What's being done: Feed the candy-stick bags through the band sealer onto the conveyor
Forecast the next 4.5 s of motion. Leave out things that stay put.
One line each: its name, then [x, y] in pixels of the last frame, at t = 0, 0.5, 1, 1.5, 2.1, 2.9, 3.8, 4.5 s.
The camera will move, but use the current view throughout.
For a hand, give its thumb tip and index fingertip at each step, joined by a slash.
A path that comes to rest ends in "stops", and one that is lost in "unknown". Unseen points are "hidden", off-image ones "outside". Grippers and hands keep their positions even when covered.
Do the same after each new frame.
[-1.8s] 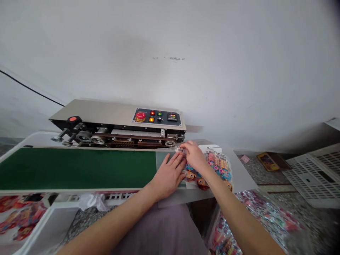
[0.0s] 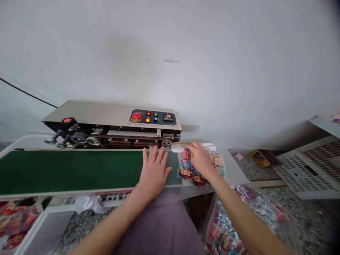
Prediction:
blue cartoon candy-stick bag: [137, 165] [97, 164] [97, 164] hidden hidden hidden hidden hidden
blue and pink candy-stick bag: [186, 164] [185, 166] [163, 162] [109, 164] [109, 164] hidden hidden hidden
blue and pink candy-stick bag: hidden hidden [188, 167] [192, 168] [184, 166] [153, 160] [38, 168] hidden
blue and pink candy-stick bag: hidden hidden hidden hidden hidden [177, 163] [176, 163] [134, 164]
left hand: [175, 167]/[172, 155] [190, 180]/[190, 163] [170, 172]/[169, 159] [190, 179]/[192, 160] [187, 179]/[187, 160] [167, 167]/[165, 156] [183, 170]/[181, 156] [175, 170]/[172, 158]
right hand: [192, 151]/[184, 149] [198, 150]/[190, 148] [191, 160]/[191, 152] [205, 165]/[202, 155] [194, 155]/[185, 152] [180, 167]/[177, 156] [195, 164]/[196, 157] [199, 154]/[200, 154]

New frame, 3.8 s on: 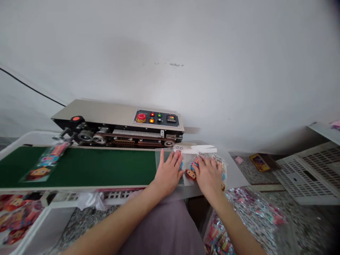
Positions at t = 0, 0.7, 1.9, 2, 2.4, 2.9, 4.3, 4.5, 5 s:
blue and pink candy-stick bag: [178, 163] [137, 163] hidden hidden hidden hidden hidden hidden hidden
blue and pink candy-stick bag: [194, 169] [190, 166] [179, 170] [181, 169] [180, 166] [170, 162] hidden hidden hidden
blue and yellow candy-stick bag: hidden hidden hidden hidden [216, 170] [201, 165] [126, 163] stops
blue and yellow candy-stick bag: hidden hidden hidden hidden hidden hidden [200, 165] [201, 166] [187, 164]
left hand: [185, 170]/[183, 156] [177, 169]/[174, 158] [186, 175]/[186, 160] [185, 173]/[186, 159] [182, 172]/[184, 158] [170, 167]/[172, 155] [187, 170]/[187, 158] [186, 173]/[187, 158] [189, 173]/[192, 160]
right hand: [196, 164]/[197, 158] [200, 154]/[201, 155] [194, 158]/[191, 154] [194, 158]/[189, 153] [194, 158]/[186, 152] [190, 166]/[194, 155] [191, 157]/[185, 151] [187, 149]/[182, 148] [198, 170]/[196, 162]

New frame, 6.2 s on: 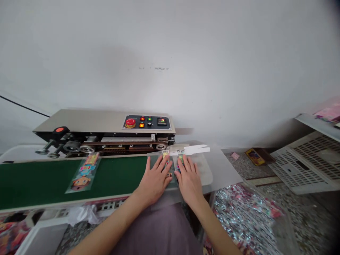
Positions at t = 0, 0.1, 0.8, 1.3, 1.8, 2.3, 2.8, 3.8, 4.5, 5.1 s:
blue and yellow candy-stick bag: [167, 166] [163, 167] [80, 173] hidden hidden hidden hidden hidden hidden hidden
blue and green candy-stick bag: [181, 164] [178, 165] [151, 170] hidden hidden hidden hidden hidden hidden hidden
bunch of candy-stick bags: hidden hidden hidden outside outside outside outside outside [264, 237] [199, 165]
left hand: [170, 175]/[173, 162] [166, 175]/[168, 162] [141, 229]/[144, 206] outside [233, 250]/[236, 244] [226, 234]/[230, 222] [224, 232]/[225, 216] [230, 251]/[227, 245] [240, 206]/[239, 201] [182, 153]/[184, 150]
right hand: [177, 170]/[178, 159] [173, 170]/[175, 158] [140, 170]/[148, 156] outside/[247, 254] outside/[264, 252] outside unknown

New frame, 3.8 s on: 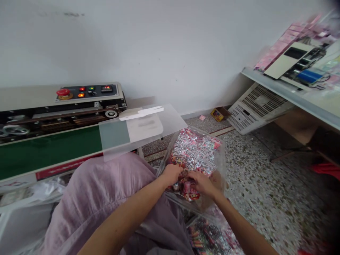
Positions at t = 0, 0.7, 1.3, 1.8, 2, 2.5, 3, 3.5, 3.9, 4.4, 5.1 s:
bunch of candy-stick bags: [187, 186] [175, 149] [135, 117] [141, 117] [147, 120] [145, 120] [137, 120] [142, 118] stops
pink mermaid candy-stick bag: hidden hidden hidden hidden hidden hidden [121, 126] [110, 130] [70, 140] [70, 140] hidden
pink mermaid candy-stick bag: hidden hidden hidden hidden hidden hidden hidden [119, 127] [117, 126] [90, 131] outside
pink mermaid candy-stick bag: hidden hidden hidden hidden hidden hidden hidden hidden hidden [125, 131] [86, 138]
left hand: [181, 175]/[180, 173] [168, 138]/[170, 137] [125, 113]/[129, 112] [134, 115]/[137, 113] [140, 119]/[141, 114] [138, 134]/[141, 122] [126, 136]/[129, 125] [123, 137]/[122, 125] [124, 134]/[126, 124] [121, 135]/[118, 126] [125, 134]/[125, 124]
right hand: [193, 185]/[187, 180] [185, 147]/[179, 144] [146, 113]/[140, 112] [153, 112]/[145, 108] [155, 114]/[150, 112] [151, 110]/[150, 106] [144, 113]/[142, 108] [133, 125]/[130, 118] [132, 124]/[132, 116] [131, 125]/[132, 117] [130, 118]/[131, 112]

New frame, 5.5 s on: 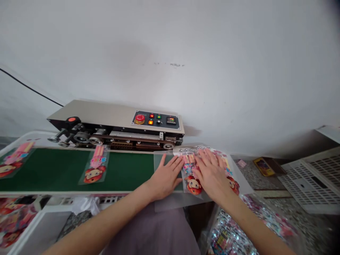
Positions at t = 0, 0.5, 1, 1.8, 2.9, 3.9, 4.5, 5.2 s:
blue cartoon candy-stick bag: hidden [187, 170] [183, 171] [146, 166] [146, 166] hidden hidden hidden
blue and pink candy-stick bag: hidden hidden hidden [186, 172] [170, 169] [51, 165] hidden hidden
pink mermaid candy-stick bag: hidden hidden hidden hidden [189, 170] [180, 169] [140, 167] [140, 167]
left hand: [184, 179]/[186, 161] [184, 172]/[187, 158] [178, 174]/[184, 157] [185, 173]/[186, 161] [167, 174]/[172, 161] [185, 176]/[188, 162] [181, 174]/[181, 161] [182, 180]/[183, 165]
right hand: [193, 168]/[192, 158] [194, 169]/[189, 158] [191, 166]/[189, 159] [189, 168]/[187, 157] [191, 170]/[190, 159] [202, 171]/[204, 160] [190, 167]/[186, 158] [196, 167]/[191, 158]

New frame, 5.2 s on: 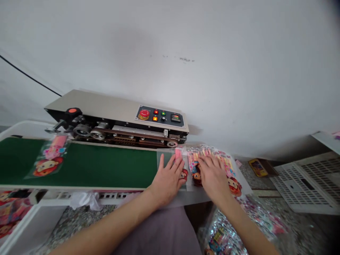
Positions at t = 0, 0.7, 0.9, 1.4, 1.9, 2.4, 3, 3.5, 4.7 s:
pink mermaid candy-stick bag: [180, 166] [114, 162] [114, 162] [114, 162] hidden hidden hidden hidden hidden
blue cartoon candy-stick bag: [196, 170] [186, 168] [189, 169] [183, 168] [164, 166] [97, 161] [97, 161] hidden hidden
blue and pink candy-stick bag: hidden hidden hidden hidden hidden [185, 169] [181, 168] [154, 159] outside
blue and yellow candy-stick bag: hidden hidden hidden hidden hidden hidden hidden [179, 169] [92, 161]
left hand: [185, 178]/[186, 163] [183, 163]/[187, 156] [186, 169]/[189, 157] [183, 171]/[183, 157] [168, 166]/[168, 154] [181, 169]/[184, 159] [178, 174]/[182, 159] [165, 168]/[171, 155] [183, 175]/[184, 159]
right hand: [200, 166]/[195, 156] [189, 169]/[186, 155] [193, 168]/[191, 155] [187, 165]/[186, 157] [185, 167]/[185, 157] [185, 169]/[187, 158] [184, 171]/[185, 160] [183, 167]/[185, 156] [192, 173]/[185, 162]

